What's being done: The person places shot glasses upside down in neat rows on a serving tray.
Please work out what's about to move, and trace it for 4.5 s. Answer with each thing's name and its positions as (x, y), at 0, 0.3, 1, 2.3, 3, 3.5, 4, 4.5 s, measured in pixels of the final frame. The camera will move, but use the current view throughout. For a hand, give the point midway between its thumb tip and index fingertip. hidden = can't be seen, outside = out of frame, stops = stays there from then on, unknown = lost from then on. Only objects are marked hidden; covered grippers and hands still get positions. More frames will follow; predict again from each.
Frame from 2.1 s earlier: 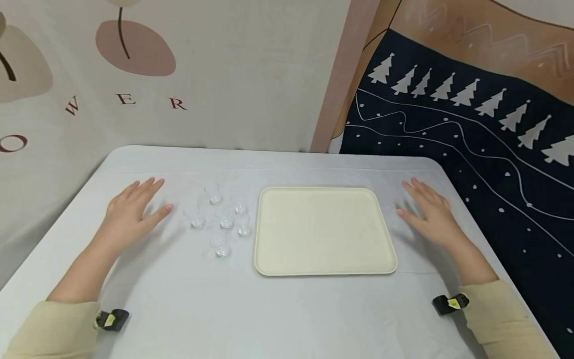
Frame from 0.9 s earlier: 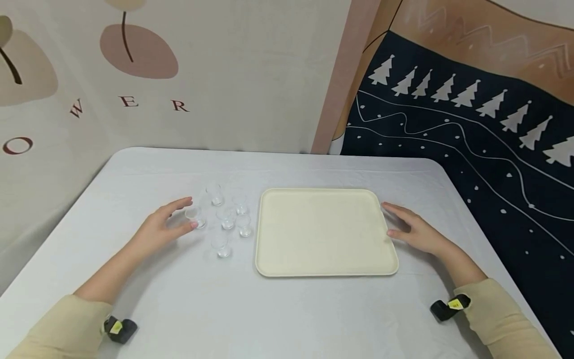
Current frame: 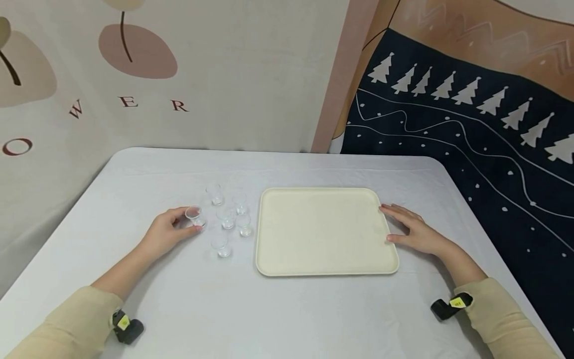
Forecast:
clear shot glass: (196, 217) (196, 218) (187, 215) (188, 200) (224, 198) (262, 199) (296, 196) (317, 202)
left hand: (190, 219) (191, 221) (185, 220) (186, 206) (221, 207) (256, 208) (287, 203) (307, 206)

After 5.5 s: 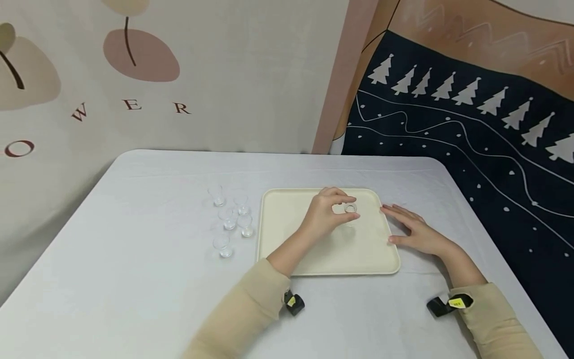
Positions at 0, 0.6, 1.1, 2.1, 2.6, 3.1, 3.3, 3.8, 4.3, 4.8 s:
clear shot glass: (350, 212) (368, 216) stops
left hand: (350, 208) (370, 212) (372, 211) (371, 201) (361, 206) (320, 222) (300, 228) (248, 231) (218, 235) (213, 240)

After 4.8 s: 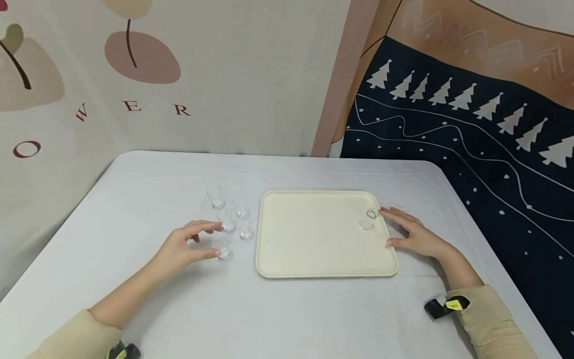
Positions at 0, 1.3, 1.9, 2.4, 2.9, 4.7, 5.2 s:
clear shot glass: (222, 248) (222, 248) (221, 245) (228, 239) (239, 223) (320, 210) (338, 213)
left hand: (212, 241) (217, 254) (217, 251) (224, 245) (239, 230) (315, 204) (335, 207)

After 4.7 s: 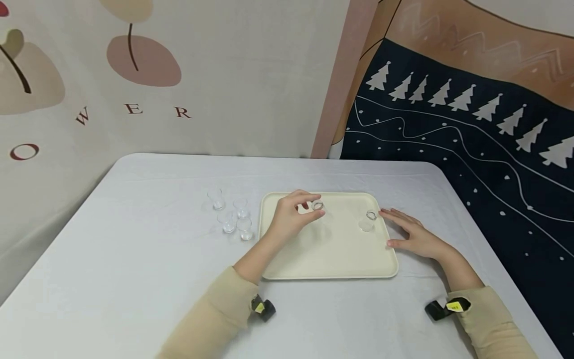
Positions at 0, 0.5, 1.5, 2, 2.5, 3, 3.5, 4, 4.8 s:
clear shot glass: (319, 211) (338, 214) (350, 220) stops
left hand: (314, 205) (335, 208) (349, 216) (348, 215) (342, 210) (327, 207) (301, 207) (262, 206) (202, 194)

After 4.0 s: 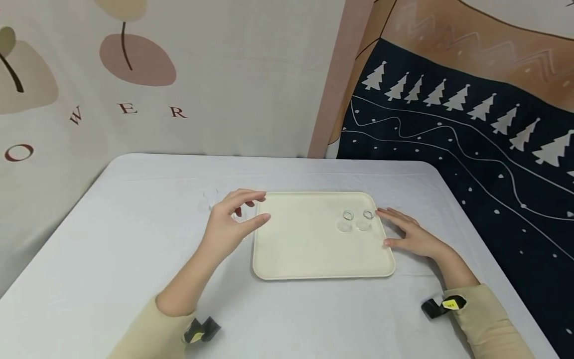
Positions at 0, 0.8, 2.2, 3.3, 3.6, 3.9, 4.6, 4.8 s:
clear shot glass: (212, 198) (212, 198) (212, 199) (209, 200) (205, 199) (197, 197) (194, 191) (199, 190)
left hand: (259, 206) (197, 194) (201, 199) (202, 206) (200, 204) (193, 203) (192, 196) (196, 196)

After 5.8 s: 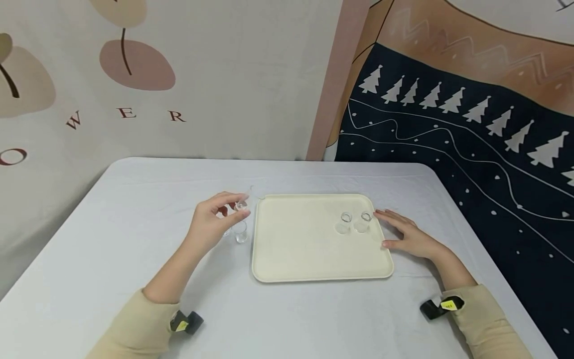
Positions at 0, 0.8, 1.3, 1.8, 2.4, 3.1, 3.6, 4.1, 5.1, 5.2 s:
clear shot glass: (248, 197) (285, 210) (303, 213) (315, 217) (323, 221) stops
left hand: (239, 205) (271, 207) (296, 206) (311, 210) (321, 216) (321, 217) (316, 210) (298, 208) (234, 221) (228, 221)

